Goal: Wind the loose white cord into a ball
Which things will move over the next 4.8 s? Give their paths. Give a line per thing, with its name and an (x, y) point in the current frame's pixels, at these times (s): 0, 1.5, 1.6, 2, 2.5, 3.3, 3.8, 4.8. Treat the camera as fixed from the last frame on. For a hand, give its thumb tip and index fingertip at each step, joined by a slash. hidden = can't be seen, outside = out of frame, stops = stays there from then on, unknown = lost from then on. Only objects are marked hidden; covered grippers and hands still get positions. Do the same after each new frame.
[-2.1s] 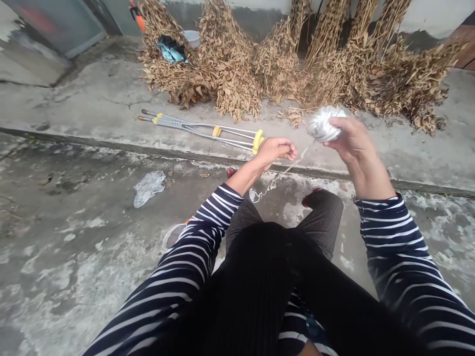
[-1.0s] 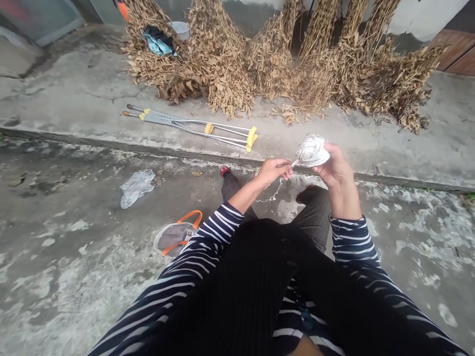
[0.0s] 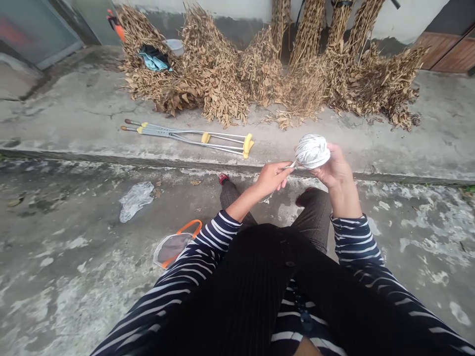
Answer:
large ball of white cord: (312, 151) (296, 148) (298, 147) (309, 130) (294, 146) (298, 142) (302, 138) (317, 124)
right hand: (319, 141)/(309, 141) (297, 141)/(297, 145) (299, 140)/(298, 144) (304, 127)/(307, 126) (284, 159)/(291, 134) (287, 156)/(298, 127) (292, 153)/(307, 122) (301, 137)/(321, 106)

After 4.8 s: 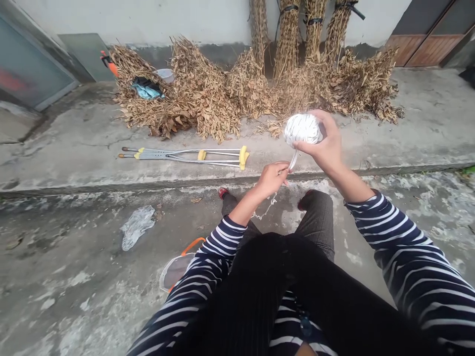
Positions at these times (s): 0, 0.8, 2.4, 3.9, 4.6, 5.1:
large ball of white cord: (303, 131) hidden (290, 171) (380, 78) (320, 89) (329, 105)
left hand: (289, 171)/(293, 174) (284, 160)/(285, 163) (285, 185)/(282, 191) (276, 175)/(277, 174) (301, 149)/(304, 149) (292, 172)/(286, 182)

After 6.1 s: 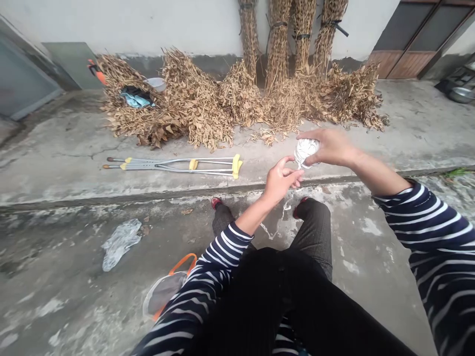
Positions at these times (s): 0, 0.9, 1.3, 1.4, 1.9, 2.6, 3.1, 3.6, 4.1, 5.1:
large ball of white cord: (307, 151) (297, 158) (285, 173) (285, 175) (281, 188) (281, 186) (283, 186) (284, 179) (276, 193) (275, 194)
left hand: (304, 170)/(296, 160) (265, 161)/(269, 156) (263, 124)/(269, 118) (257, 123)/(260, 115) (249, 163)/(250, 161) (272, 177)/(265, 183) (262, 190)/(262, 185) (270, 188)/(270, 189) (261, 189)/(257, 191) (257, 184)/(263, 184)
right hand: (304, 162)/(296, 139) (293, 169)/(289, 147) (284, 182)/(278, 162) (285, 183)/(278, 165) (284, 194)/(281, 173) (281, 190)/(280, 175) (279, 190)/(279, 174) (280, 186)/(281, 170) (277, 197)/(270, 180) (276, 192)/(268, 181)

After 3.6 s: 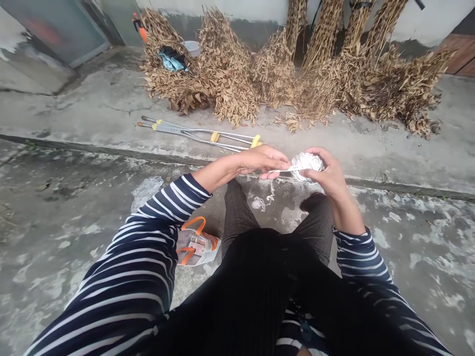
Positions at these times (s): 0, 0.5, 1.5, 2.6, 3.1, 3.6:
large ball of white cord: (306, 166) (295, 179) (294, 180) (287, 179) (297, 180) (319, 162)
left hand: (290, 172)/(289, 173) (279, 172)/(275, 173) (277, 165)/(283, 167) (270, 168)/(270, 171) (278, 173)/(274, 179) (295, 159)/(299, 154)
right hand: (300, 172)/(305, 156) (295, 182)/(291, 165) (295, 177)/(288, 165) (292, 178)/(281, 161) (304, 178)/(287, 162) (332, 153)/(311, 143)

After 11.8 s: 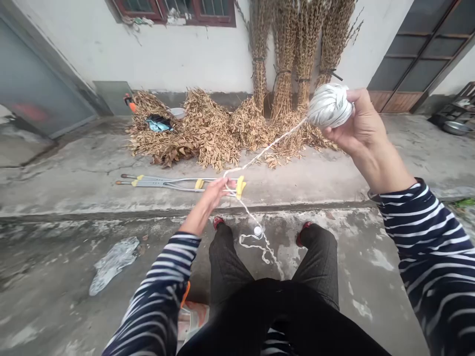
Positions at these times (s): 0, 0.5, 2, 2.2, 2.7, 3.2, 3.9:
large ball of white cord: (330, 107) (320, 127) (317, 192) (311, 201) (298, 210) stops
left hand: (234, 178)/(235, 182) (273, 226)/(272, 225) (259, 213)/(256, 214) (265, 197)/(266, 191) (289, 193)/(289, 191) (283, 187)/(283, 189) (255, 195)/(260, 201)
right hand: (339, 96)/(329, 89) (325, 116)/(312, 112) (325, 189)/(305, 173) (320, 200)/(305, 180) (303, 219)/(296, 193) (304, 221)/(292, 194) (306, 216)/(295, 195)

